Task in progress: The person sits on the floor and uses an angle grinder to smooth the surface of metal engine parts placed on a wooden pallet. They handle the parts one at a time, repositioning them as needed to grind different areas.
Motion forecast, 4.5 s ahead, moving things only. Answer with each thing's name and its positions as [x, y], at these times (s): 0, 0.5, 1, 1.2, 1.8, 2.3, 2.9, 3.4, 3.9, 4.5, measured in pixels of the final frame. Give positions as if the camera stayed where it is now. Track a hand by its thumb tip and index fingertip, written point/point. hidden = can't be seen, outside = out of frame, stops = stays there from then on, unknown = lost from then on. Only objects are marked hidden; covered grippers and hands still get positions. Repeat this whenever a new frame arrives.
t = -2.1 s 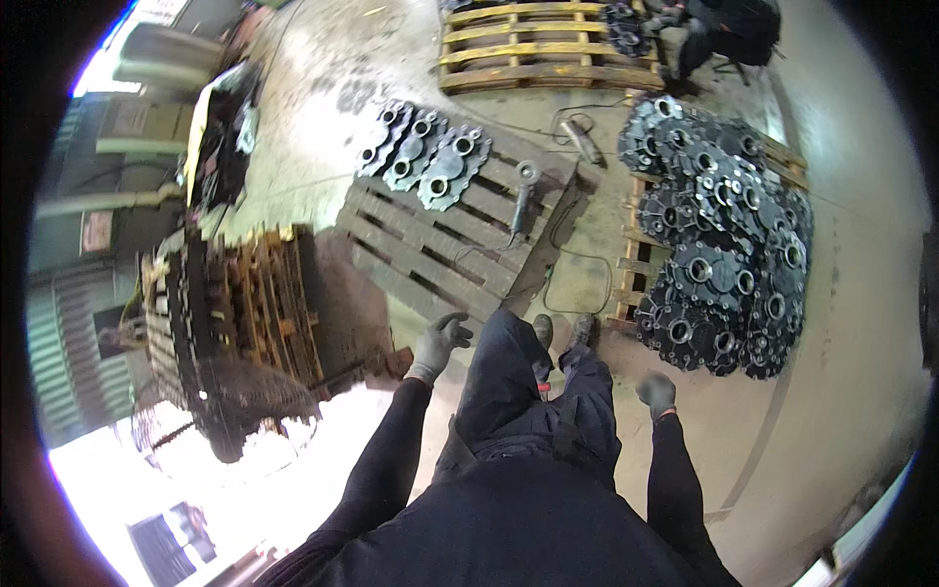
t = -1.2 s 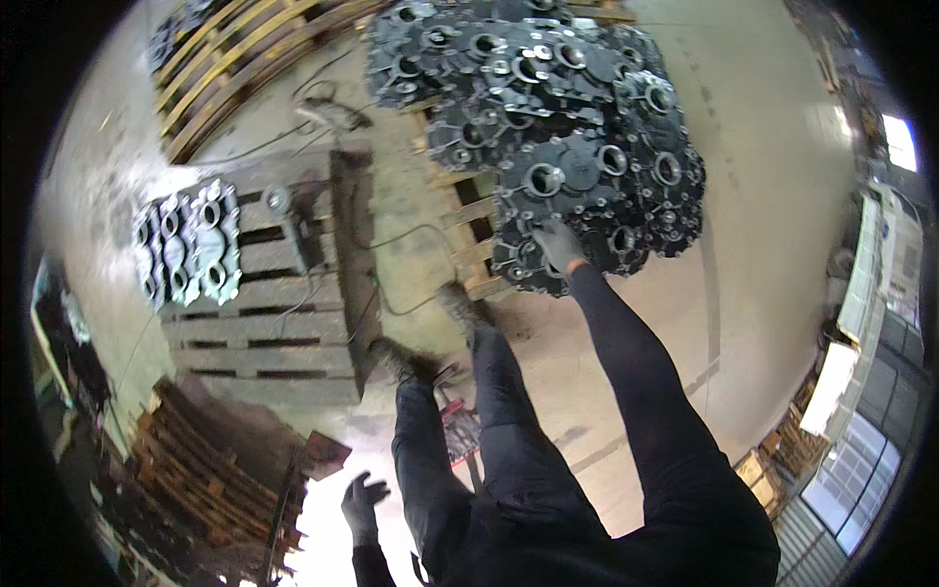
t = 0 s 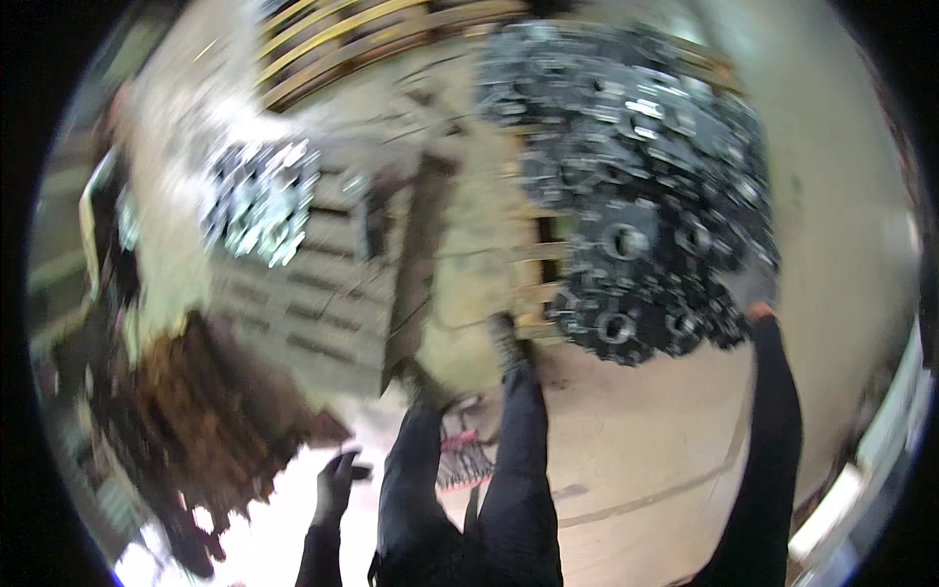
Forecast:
black metal engine cover: [745, 235] [491, 373] [327, 380] [325, 354] [337, 369] [361, 351] [358, 333] [351, 338] [360, 328] [352, 342]
corded angle grinder: [361, 214] [361, 214] [361, 214] [361, 214] [361, 214] [361, 214] [374, 194] [317, 215] [347, 280] [402, 233]
left hand: [349, 453]/[360, 452] [378, 489]/[389, 484] [341, 454]/[348, 439] [320, 428]/[335, 414] [317, 408]/[328, 395] [329, 398]/[333, 393] [349, 382]/[348, 384] [330, 382]/[323, 378] [341, 310]/[325, 298] [328, 317]/[318, 309]
right hand: [719, 276]/[738, 243] [518, 431]/[509, 385] [327, 410]/[333, 388] [317, 389]/[326, 374] [341, 393]/[341, 380] [402, 310]/[413, 302] [367, 196]/[392, 181] [304, 212]/[320, 184] [339, 267]/[351, 237] [387, 217]/[408, 194]

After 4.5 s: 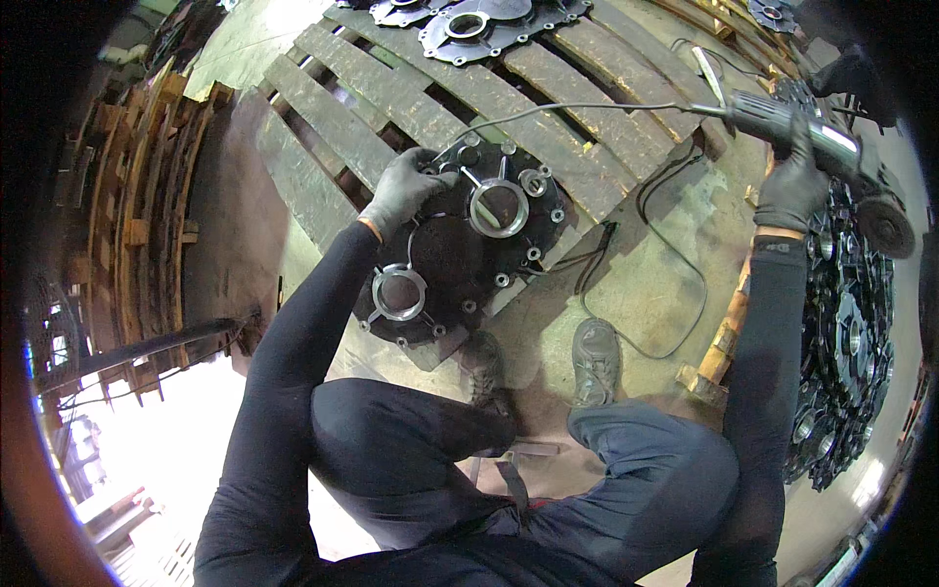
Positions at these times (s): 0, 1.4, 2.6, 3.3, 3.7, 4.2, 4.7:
corded angle grinder: [814, 147] hidden [666, 507] [611, 493] [677, 237] [609, 198] [565, 177]
left hand: [456, 178]/[437, 161] [709, 521]/[817, 446] [644, 514]/[636, 426] [599, 516]/[595, 475] [576, 536]/[579, 517] [549, 457]/[539, 433] [529, 438]/[524, 413]
right hand: [795, 113]/[799, 120] [850, 482]/[886, 402] [743, 424]/[708, 366] [674, 376]/[645, 330] [655, 234]/[665, 195] [601, 216]/[621, 175] [586, 205]/[592, 168]

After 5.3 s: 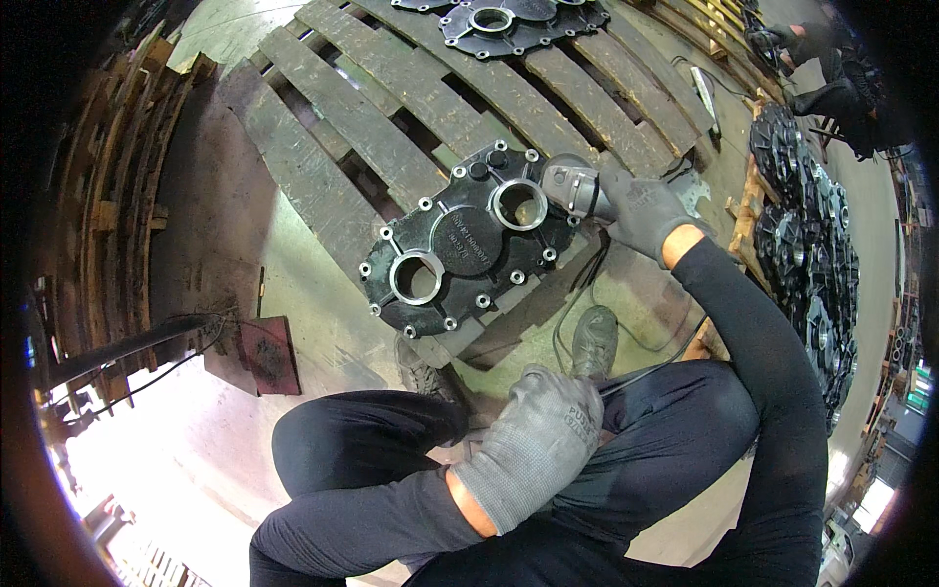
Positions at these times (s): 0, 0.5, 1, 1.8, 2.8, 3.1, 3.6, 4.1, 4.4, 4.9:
corded angle grinder: [605, 197] [640, 201] [627, 213] [645, 245] [634, 207] [636, 199] [636, 197] [612, 164] [649, 180] [625, 193]
left hand: [566, 422]/[571, 391] [574, 414]/[576, 386] [578, 413]/[573, 384] [591, 421]/[564, 393] [579, 404]/[576, 379] [578, 406]/[574, 379] [585, 407]/[580, 385] [587, 402]/[577, 393] [590, 410]/[585, 402] [593, 407]/[584, 392]
right hand: [617, 221]/[608, 172] [635, 224]/[645, 183] [606, 218]/[621, 199] [620, 243]/[626, 243] [645, 232]/[637, 188] [642, 228]/[646, 182] [622, 217]/[634, 178] [608, 188]/[608, 152] [637, 202]/[644, 172] [595, 199]/[607, 181]

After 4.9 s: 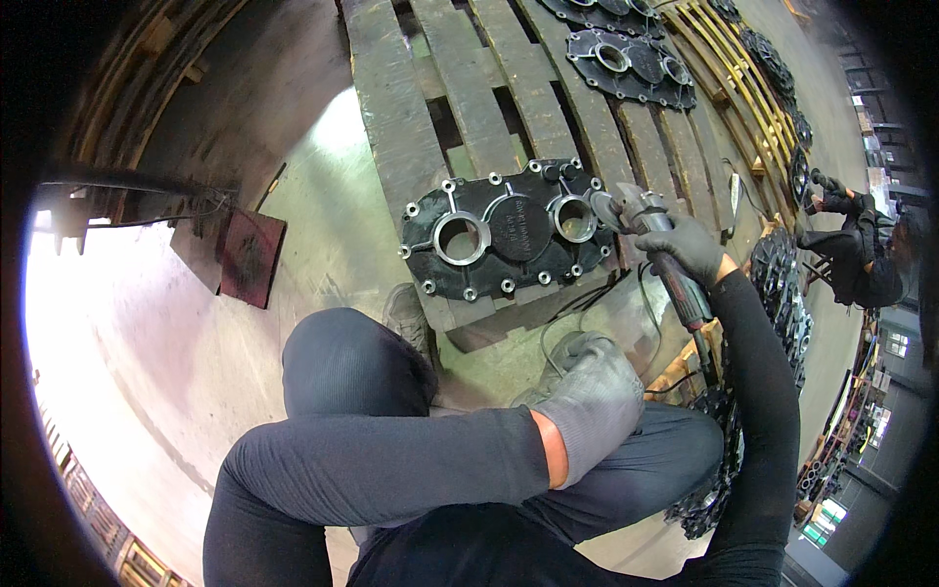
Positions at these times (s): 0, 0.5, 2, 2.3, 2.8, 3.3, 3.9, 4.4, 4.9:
corded angle grinder: [660, 247] [627, 227] [626, 232] [633, 265] [583, 283] [600, 289] [592, 279] [559, 273] [515, 252]
left hand: [600, 404]/[594, 390] [598, 408]/[594, 400] [580, 400]/[583, 382] [582, 405]/[583, 395] [592, 411]/[596, 394] [586, 413]/[589, 401] [591, 416]/[598, 407] [613, 421]/[613, 410] [623, 419]/[622, 407]
right hand: [639, 241]/[648, 231] [607, 237]/[621, 213] [605, 238]/[622, 216] [614, 252]/[619, 252] [572, 290]/[574, 290] [598, 279]/[594, 281] [575, 291]/[582, 288] [543, 278]/[562, 257] [494, 247]/[510, 239]

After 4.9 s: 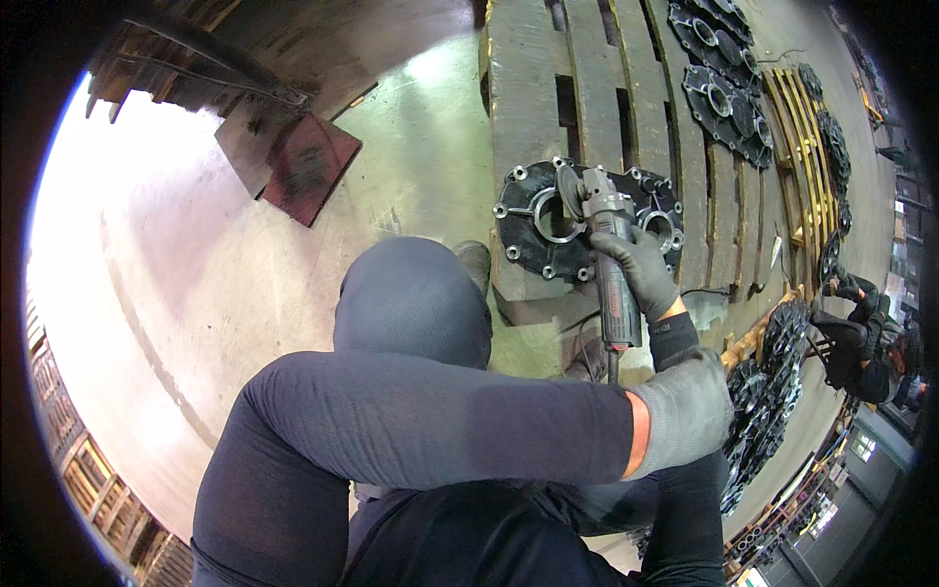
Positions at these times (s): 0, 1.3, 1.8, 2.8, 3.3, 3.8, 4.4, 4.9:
corded angle grinder: [609, 247] [620, 304] [585, 292] [574, 281] [581, 275] [665, 286] [728, 348] [679, 347]
left hand: [682, 423]/[681, 413] [668, 434]/[664, 425] [615, 394]/[620, 383] [619, 411]/[624, 400] [643, 405]/[641, 394] [632, 395]/[631, 386] [553, 366]/[548, 359] [577, 399]/[576, 385]
right hand: [597, 236]/[603, 233] [596, 334]/[619, 297] [576, 335]/[587, 320] [555, 317]/[591, 280] [593, 311]/[608, 252] [651, 323]/[684, 285] [711, 359]/[727, 336] [671, 367]/[688, 334]

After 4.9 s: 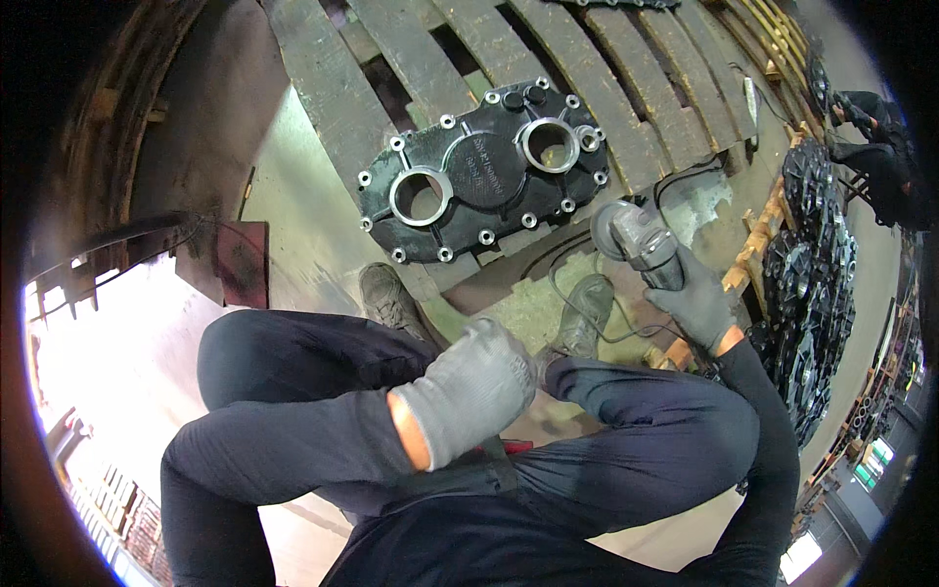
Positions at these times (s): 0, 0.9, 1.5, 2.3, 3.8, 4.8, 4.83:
corded angle grinder: [657, 264] [651, 225] [651, 228] [669, 176] [639, 116] stops
right hand: [653, 294]/[664, 243] [648, 254]/[663, 209] [647, 256]/[662, 212] [665, 197]/[679, 154] [641, 140]/[644, 97] stops

